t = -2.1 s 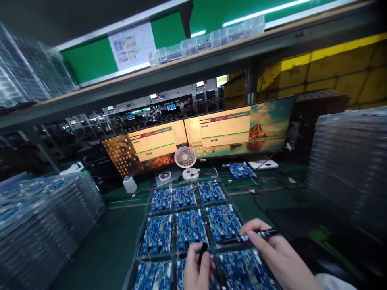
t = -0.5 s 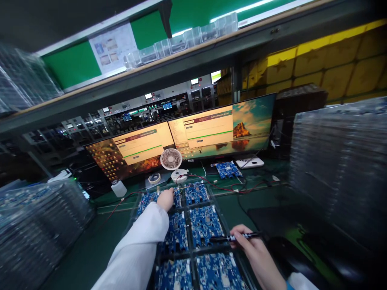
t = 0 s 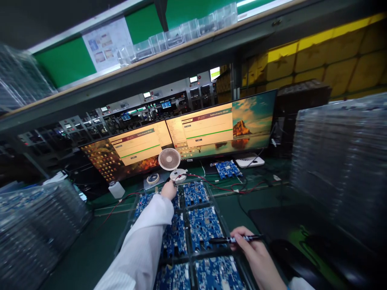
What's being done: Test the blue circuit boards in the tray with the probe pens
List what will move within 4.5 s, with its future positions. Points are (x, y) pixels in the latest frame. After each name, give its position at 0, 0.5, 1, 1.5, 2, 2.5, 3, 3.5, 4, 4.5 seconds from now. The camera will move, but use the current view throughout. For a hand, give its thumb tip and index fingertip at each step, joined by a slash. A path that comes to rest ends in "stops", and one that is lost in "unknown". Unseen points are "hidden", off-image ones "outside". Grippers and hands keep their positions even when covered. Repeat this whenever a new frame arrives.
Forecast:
black marker pen: (237, 239) (236, 239) (237, 239) (245, 230) (256, 225) (256, 221) (247, 228) (252, 225) (258, 221) (259, 223)
black pen cap: (215, 241) (215, 240) (215, 241) (224, 228) (234, 219) (235, 212) (238, 203) (241, 202) (248, 201) (253, 203)
red and black power cable: (192, 176) (194, 178) (196, 180) (203, 191) (204, 206) (206, 208) (215, 216) (196, 176) (201, 201) (199, 192)
yellow-tipped test cable: hidden hidden hidden hidden hidden hidden (216, 246) (217, 242) (220, 232) (213, 215)
right hand: (235, 232)/(233, 239) (234, 231)/(231, 238) (234, 232)/(231, 238) (245, 225)/(241, 227) (256, 218)/(252, 219) (256, 217)/(251, 217) (241, 229)/(236, 222) (246, 227)/(240, 226) (251, 224)/(243, 219) (256, 224)/(248, 222)

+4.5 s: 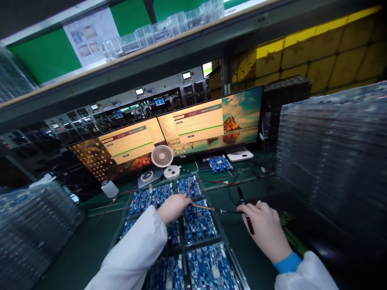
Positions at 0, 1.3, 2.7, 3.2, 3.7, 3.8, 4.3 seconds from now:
black marker pen: (246, 212) (238, 212) (235, 214) (234, 215) (232, 217) stops
black pen cap: (241, 194) (232, 193) (228, 196) (226, 197) (224, 199) (224, 199) (222, 202)
red and black power cable: (192, 187) (197, 172) (191, 170) (198, 150) (197, 139) (195, 146) (182, 162)
yellow-tipped test cable: (204, 208) (203, 180) stops
left hand: (188, 207)/(192, 207) (188, 185)/(192, 181) (179, 169)/(182, 170) (186, 151)/(188, 150) (187, 146)/(189, 145) (187, 150)/(188, 149) (176, 180)/(178, 178)
right hand: (243, 213)/(236, 212) (238, 216)/(229, 209) (235, 218)/(227, 213) (233, 219)/(224, 213) (231, 221)/(223, 216) (230, 221)/(223, 216) (228, 223)/(222, 219)

